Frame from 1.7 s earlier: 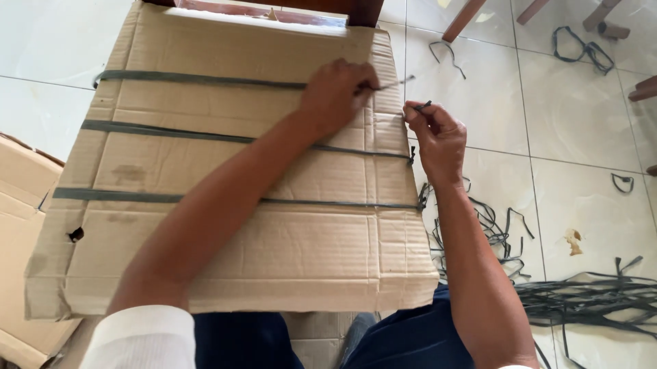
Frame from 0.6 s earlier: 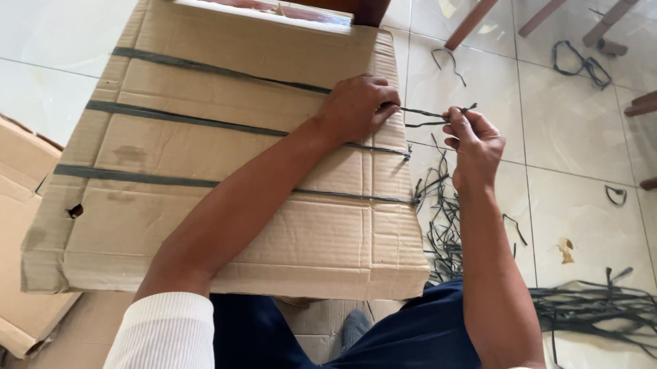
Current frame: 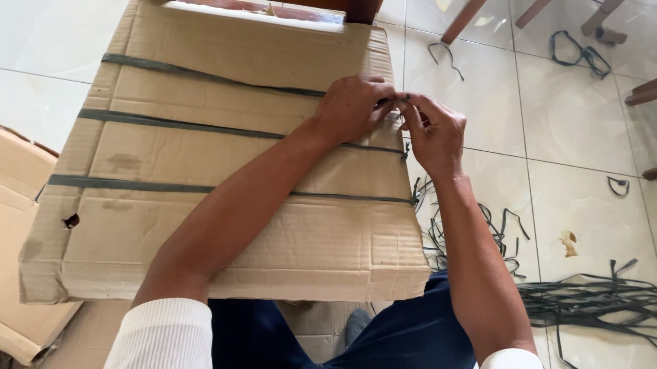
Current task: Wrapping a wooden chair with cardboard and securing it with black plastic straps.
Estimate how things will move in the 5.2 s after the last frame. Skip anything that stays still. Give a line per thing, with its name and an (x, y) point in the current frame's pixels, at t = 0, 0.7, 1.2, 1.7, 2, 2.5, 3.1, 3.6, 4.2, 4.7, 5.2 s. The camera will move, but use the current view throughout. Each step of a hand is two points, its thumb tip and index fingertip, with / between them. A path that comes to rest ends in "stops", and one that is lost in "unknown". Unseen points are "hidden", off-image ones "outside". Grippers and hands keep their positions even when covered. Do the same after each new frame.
black plastic strap: (253, 86) (257, 80) (252, 83) (311, 87) (248, 76) (245, 73) (244, 79) (242, 86) stops
left hand: (394, 105)/(393, 101) (101, 49)/(104, 43) (83, 59)/(91, 56) (288, 77)/(297, 64) (388, 99)/(387, 100) (396, 96)/(397, 88) (391, 102)/(392, 93) (385, 100)/(384, 93) (392, 110)/(390, 88) (396, 106)/(385, 101) (399, 108)/(390, 99)
right hand: (402, 103)/(400, 95) (393, 105)/(398, 101) (407, 102)/(409, 103) (414, 94)/(417, 96) (416, 92)/(422, 87) (404, 104)/(404, 107) (417, 92)/(412, 106) (395, 111)/(394, 122) (384, 118)/(379, 122) (387, 114)/(385, 112) (405, 120)/(405, 120)

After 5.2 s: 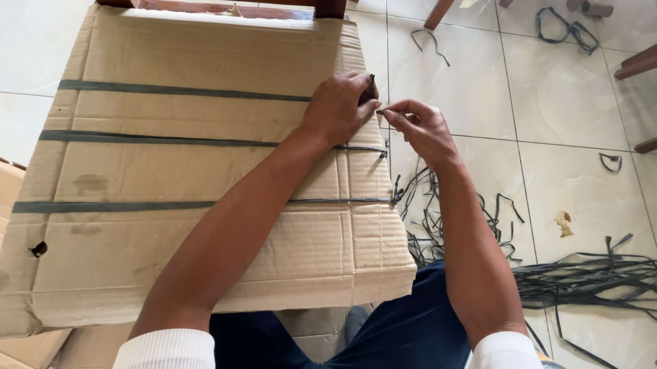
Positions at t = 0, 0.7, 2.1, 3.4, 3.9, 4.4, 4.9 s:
left hand: (378, 104)/(368, 95) (376, 103)/(373, 78) (368, 102)/(374, 59) (374, 108)/(363, 101) (374, 99)/(372, 89) (373, 100)/(367, 96) (366, 89)/(363, 88)
right hand: (387, 115)/(387, 115) (384, 102)/(380, 105) (380, 101)/(375, 94) (385, 101)/(381, 104) (385, 97)/(378, 101) (387, 97)/(381, 104) (383, 107)/(379, 100)

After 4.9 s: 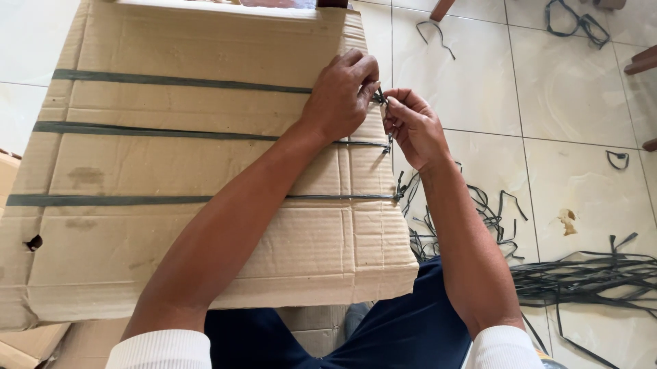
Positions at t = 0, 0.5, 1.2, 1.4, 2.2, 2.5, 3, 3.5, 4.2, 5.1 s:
left hand: (377, 83)/(373, 81) (383, 83)/(377, 81) (384, 85)/(380, 86) (383, 82)/(379, 86) (397, 78)/(382, 88) (392, 83)/(384, 89) (386, 102)/(382, 101) (451, 209)/(437, 198) (368, 294)/(366, 298) (338, 298)/(333, 296)
right hand: (393, 101)/(388, 94) (385, 111)/(383, 111) (390, 124)/(384, 103) (390, 130)/(385, 104) (388, 123)/(386, 114) (387, 137)/(385, 125) (395, 177)/(398, 165) (431, 264)/(435, 249) (470, 274)/(474, 271) (402, 294)/(410, 282)

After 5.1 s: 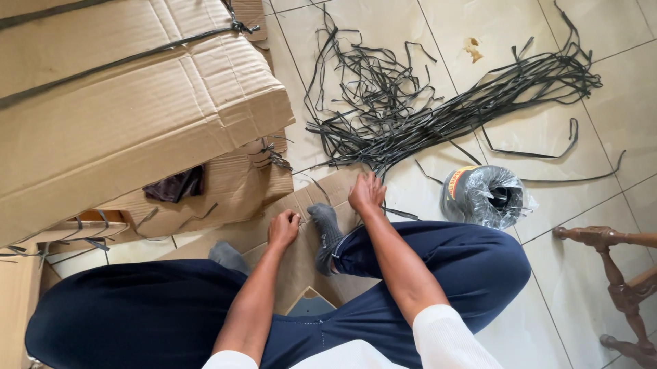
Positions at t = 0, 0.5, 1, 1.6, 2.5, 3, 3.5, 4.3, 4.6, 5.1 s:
black plastic strap: hidden (375, 160) (321, 175) (307, 178) (201, 210) (185, 214) (24, 245) hidden hidden (103, 209)
left hand: (299, 214)/(296, 216) (297, 214)/(294, 215) (293, 202)/(297, 206) (285, 204)/(285, 202) (136, 193)/(145, 198) (167, 208)/(165, 207) outside outside/(13, 190) outside/(17, 189) outside
right hand: (353, 189)/(358, 178) (361, 163)/(364, 155) (317, 192)/(316, 189) (287, 193)/(288, 189) (222, 221)/(224, 217) (192, 217)/(191, 216) (122, 190)/(125, 198) (84, 186)/(98, 161) (90, 177)/(105, 164) (125, 210)/(130, 212)

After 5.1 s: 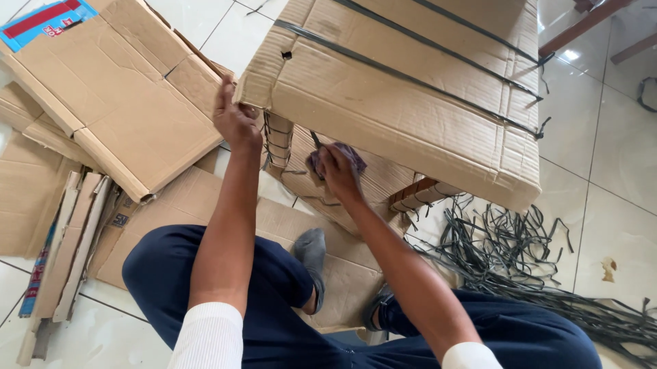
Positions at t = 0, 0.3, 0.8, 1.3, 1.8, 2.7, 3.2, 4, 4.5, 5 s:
black plastic strap: (314, 138) (351, 153) (375, 170) (349, 167) (360, 183) (381, 178) (289, 182) (313, 168) (315, 171) (302, 162)
left hand: (235, 86)/(234, 74) (215, 126)/(209, 116) (371, 193)/(379, 189) (382, 205)/(377, 210) (312, 164)/(321, 164) (398, 207)/(402, 206) (368, 162)/(366, 164) (395, 147)/(408, 142) (414, 151)/(418, 139) (369, 162)/(367, 153)
right hand: (322, 150)/(317, 153) (360, 163)/(354, 158) (409, 206)/(399, 196) (392, 228)/(394, 226) (415, 220)/(415, 226) (403, 214)/(403, 212) (435, 203)/(434, 207) (467, 156)/(454, 153) (466, 154)/(450, 148) (487, 143)/(478, 140)

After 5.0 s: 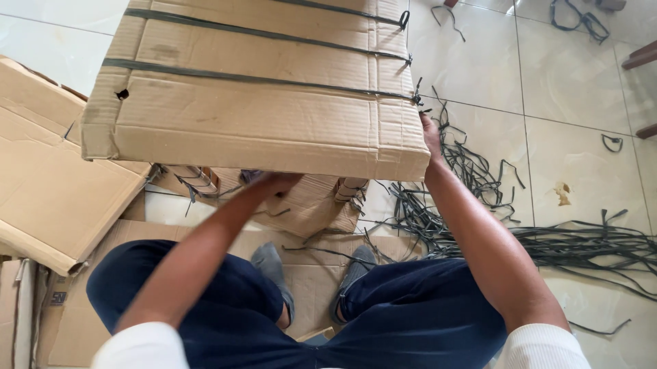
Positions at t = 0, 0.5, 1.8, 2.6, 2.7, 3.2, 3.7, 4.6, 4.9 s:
black plastic strap: (231, 189) (225, 194) outside outside outside outside stops
left hand: (308, 163)/(306, 154) (157, 190)/(160, 190) outside outside outside (421, 1)/(416, 2) (420, 4)/(414, 6) (417, 11)/(417, 10) (416, 4)/(412, 5)
right hand: (408, 114)/(400, 113) (460, 86)/(467, 90) (422, 26)/(427, 29) outside outside outside/(459, 3) outside outside outside

